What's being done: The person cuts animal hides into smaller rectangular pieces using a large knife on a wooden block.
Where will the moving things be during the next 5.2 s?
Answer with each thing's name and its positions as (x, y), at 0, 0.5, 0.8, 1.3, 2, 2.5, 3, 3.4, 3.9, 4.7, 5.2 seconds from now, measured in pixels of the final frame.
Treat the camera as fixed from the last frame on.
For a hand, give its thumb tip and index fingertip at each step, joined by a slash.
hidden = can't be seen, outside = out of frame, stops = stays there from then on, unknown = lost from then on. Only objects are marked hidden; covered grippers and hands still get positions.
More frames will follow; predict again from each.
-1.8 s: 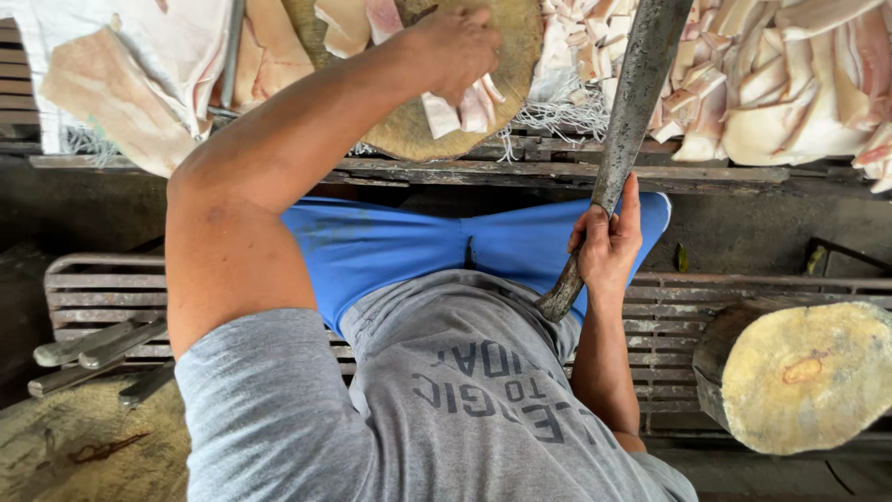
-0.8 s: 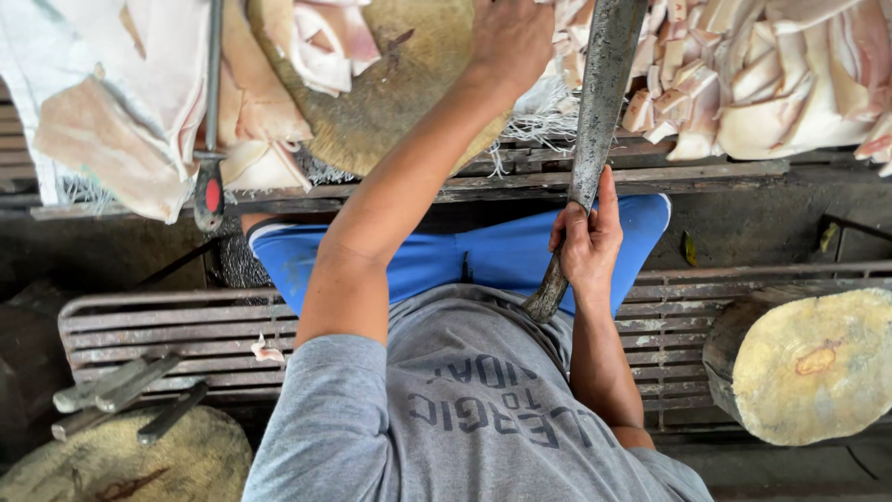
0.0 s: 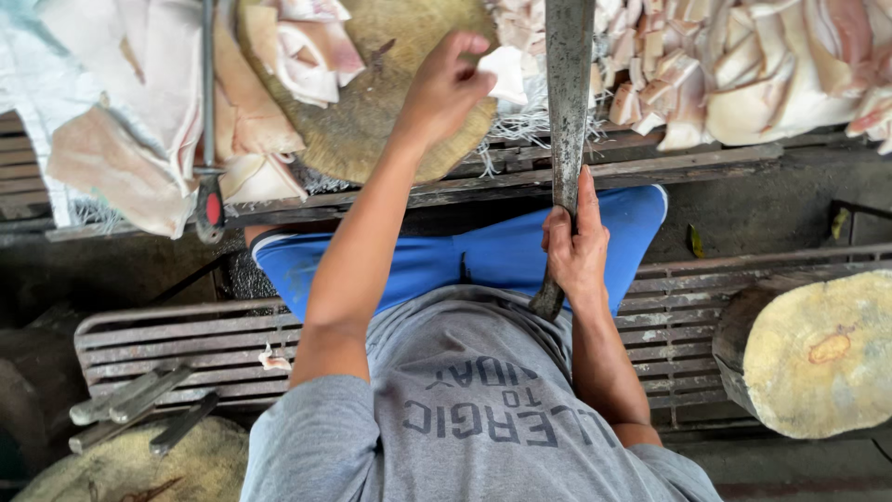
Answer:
large machete knife: (567, 119) (477, 129) (607, 126) (519, 137) (509, 135) (480, 142) (494, 139) (537, 122) (539, 126) (502, 136) (430, 152)
short white hide piece: (505, 75) (445, 119) (449, 116) (454, 130) (453, 121) (456, 137) hidden hidden hidden hidden hidden
long white and tan hide strip: hidden hidden hidden hidden hidden hidden hidden (351, 85) (361, 98) (388, 146) (336, 158)
left hand: (490, 80)/(481, 57) (441, 141)/(423, 111) (443, 141)/(427, 109) (437, 130)/(452, 109) (441, 144)/(430, 129) (432, 146)/(434, 130) (383, 107)/(378, 97) (336, 54)/(311, 58) (371, 71)/(377, 58) (371, 126)/(367, 118) (328, 131)/(329, 126)
right hand: (560, 213)/(586, 167) (521, 217)/(521, 173) (565, 219)/(599, 186) (544, 220)/(553, 176) (545, 226)/(553, 185) (535, 228)/(529, 182) (544, 229)/(542, 186) (559, 203)/(571, 161) (554, 209)/(568, 165) (531, 208)/(537, 161) (513, 221)/(491, 187)

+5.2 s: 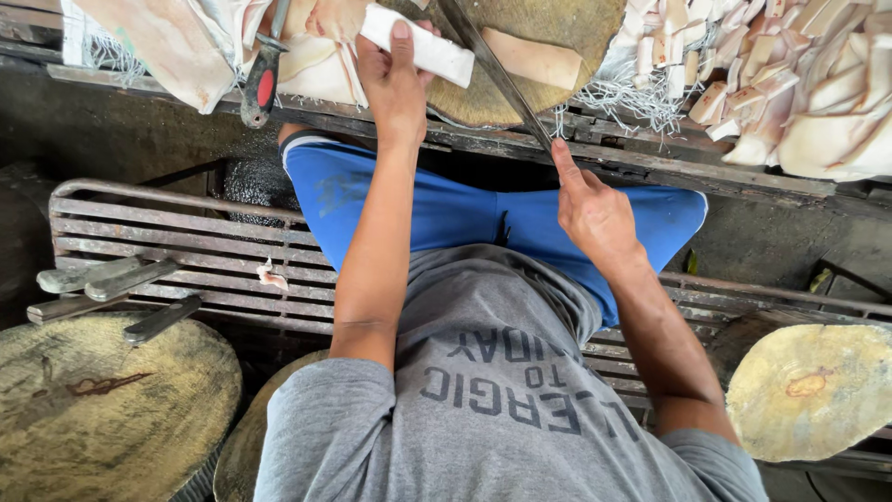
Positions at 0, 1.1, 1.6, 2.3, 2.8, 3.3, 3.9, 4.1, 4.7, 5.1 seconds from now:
large machete knife: (505, 84) (610, 114) (597, 93) (681, 89) (640, 94) (620, 97) (647, 96) (597, 91) (548, 99) (672, 86)
long white and tan hide strip: (420, 47) (453, 25) (453, 25) (453, 25) (453, 25) (453, 25) (453, 25) (453, 25) (455, 16) (547, 51)
white and tan hide strip: (531, 59) (565, 72) (551, 86) (534, 79) (536, 85) (533, 93) (535, 73) (534, 79) hidden hidden
left hand: (401, 22)/(400, 18) (549, 74)/(558, 43) (523, 114)/(534, 70) (503, 89)/(505, 72) (514, 91)/(515, 74) (522, 83)/(524, 66) (527, 82)/(516, 62) (514, 82)/(500, 53) (427, 41)/(419, 25) (534, 49)/(543, 44)
right hand: (566, 187)/(560, 141) (603, 200)/(631, 153) (604, 197)/(629, 150) (657, 204)/(702, 162) (636, 201)/(669, 157) (624, 204)/(652, 160) (630, 211)/(666, 171) (594, 212)/(614, 168) (602, 221)/(613, 176) (662, 161)/(693, 115)

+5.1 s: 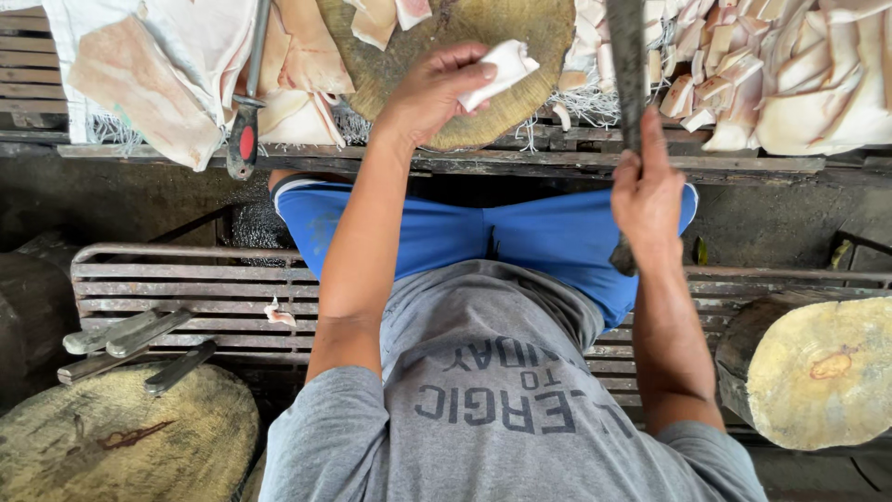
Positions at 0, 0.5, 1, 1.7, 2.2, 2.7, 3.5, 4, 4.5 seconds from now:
large machete knife: (630, 84) (605, 87) (588, 94) (705, 102) (669, 95) (600, 97) (561, 106) (621, 31) (597, 60)
long white and tan hide strip: (495, 74) (502, 88) (500, 103) (501, 86) (498, 84) (488, 101) hidden hidden hidden
left hand: (492, 69)/(501, 62) (481, 93)/(490, 76) (488, 105)/(492, 82) (484, 96)/(479, 78) (494, 96)/(478, 83) (487, 107)/(461, 92) (450, 75)/(441, 61) outside outside
right hand: (634, 156)/(655, 108) (618, 179)/(642, 130) (605, 188)/(625, 145) (631, 199)/(673, 166) (635, 201)/(672, 167) (608, 212)/(635, 170) (583, 207)/(600, 164) (626, 123)/(647, 77) (598, 157)/(622, 110)

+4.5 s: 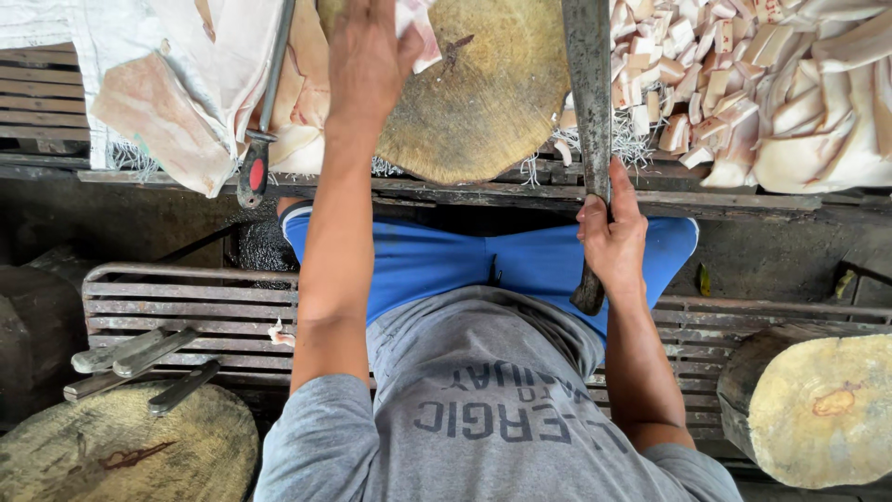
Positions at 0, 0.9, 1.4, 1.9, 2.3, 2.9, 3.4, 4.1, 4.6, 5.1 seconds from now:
large machete knife: (592, 112) (534, 120) (537, 128) (535, 138) (549, 144) (584, 151) (559, 147) (577, 141) (546, 135) (545, 134)
pink-streaked hide strip: (415, 31) (510, 117) (498, 131) (494, 133) (505, 132) (494, 125) (496, 129) (495, 126) (490, 133) (478, 143)
left hand: (409, 28)/outside (486, 145)/(487, 98) (473, 158)/(468, 125) (478, 151)/(471, 133) (508, 163)/(485, 116) (482, 147)/(480, 108) (516, 85)/(498, 53) (487, 144)/(481, 97) (478, 152)/(471, 124) (475, 156)/(465, 129)
right hand: (595, 202)/(617, 158) (571, 232)/(576, 188) (581, 240)/(579, 197) (572, 242)/(576, 207) (578, 239)/(588, 198) (621, 252)/(629, 208) (589, 235)/(591, 190) (593, 247)/(613, 204) (580, 243)/(592, 206) (582, 242)/(592, 200)

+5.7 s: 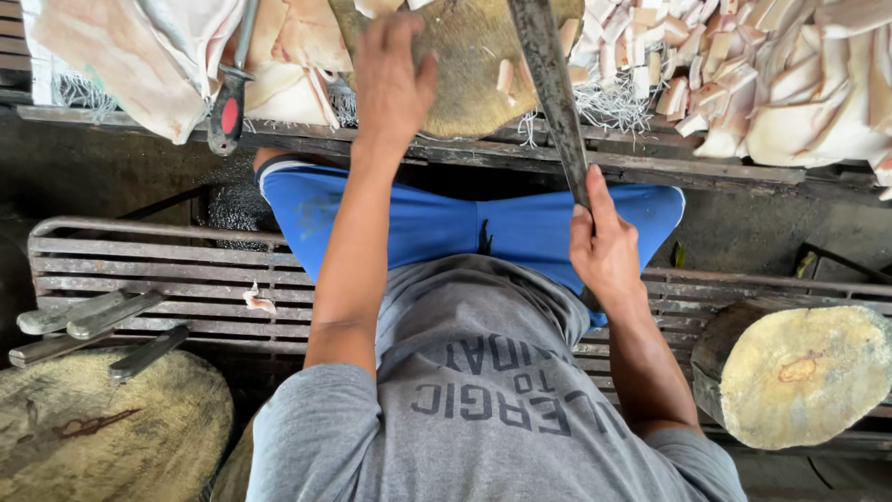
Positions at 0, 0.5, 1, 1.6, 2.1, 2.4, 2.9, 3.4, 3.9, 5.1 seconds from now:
large machete knife: (555, 98) (633, 36) (640, 98) (582, 98) (550, 89) (601, 92) (564, 91) (527, 95) (529, 93) (499, 94)
ragged white hide strip: hidden hidden outside (505, 81) (492, 82) (485, 82) (480, 89) (471, 85) (479, 98) (469, 99)
left hand: (429, 61)/(414, 30) outside outside (446, 94)/(476, 82) (439, 107)/(459, 83) (440, 109)/(462, 87) (445, 106)/(467, 83) (455, 111)/(460, 98) (483, 127)/(460, 99) (471, 136)/(455, 110)
right hand: (580, 211)/(597, 168) (640, 137)/(657, 90) (625, 183)/(656, 133) (592, 196)/(612, 148) (583, 198)/(595, 162) (606, 202)/(631, 159) (591, 205)/(605, 161) (565, 201)/(574, 156) (558, 205)/(571, 157) (555, 217)/(557, 171)

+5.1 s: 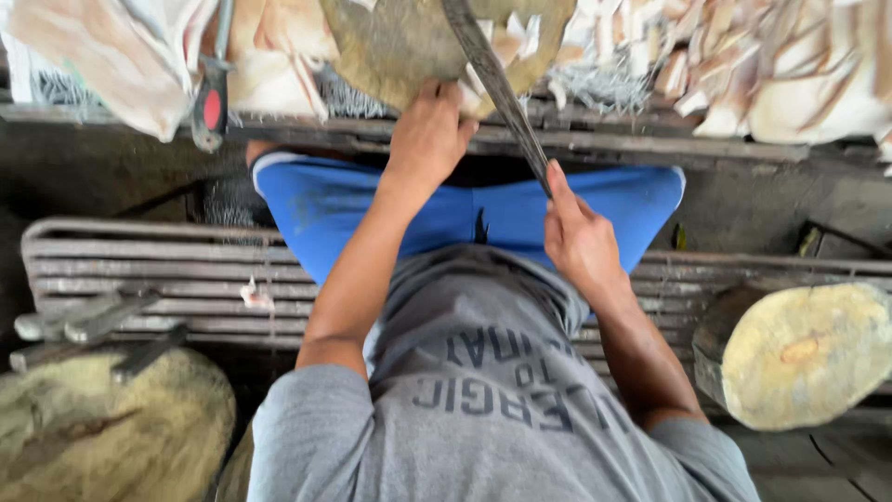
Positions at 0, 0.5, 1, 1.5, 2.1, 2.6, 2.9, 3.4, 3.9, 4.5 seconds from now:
large machete knife: (499, 91) (524, 74) (671, 57) (590, 81) (497, 76) (494, 79) (600, 78) (568, 78) (552, 80) (542, 87)
rectangular white-pink hide strip: outside outside outside (476, 84) (474, 86) (471, 84) (465, 83) (462, 84) (457, 92) hidden
left hand: (471, 134)/(455, 107) (417, 3)/outside outside (456, 90)/(460, 67) (436, 126)/(431, 94) (449, 117)/(441, 91) (451, 111)/(443, 88) (456, 110)/(446, 82) (458, 108)/(439, 69) (405, 45)/(374, 3)
right hand: (558, 216)/(560, 170) (581, 191)/(586, 144) (653, 142)/(686, 90) (595, 185)/(618, 140) (551, 206)/(548, 158) (549, 197)/(557, 151) (594, 195)/(623, 157) (585, 199)/(604, 159) (580, 207)/(594, 163) (563, 197)/(580, 153)

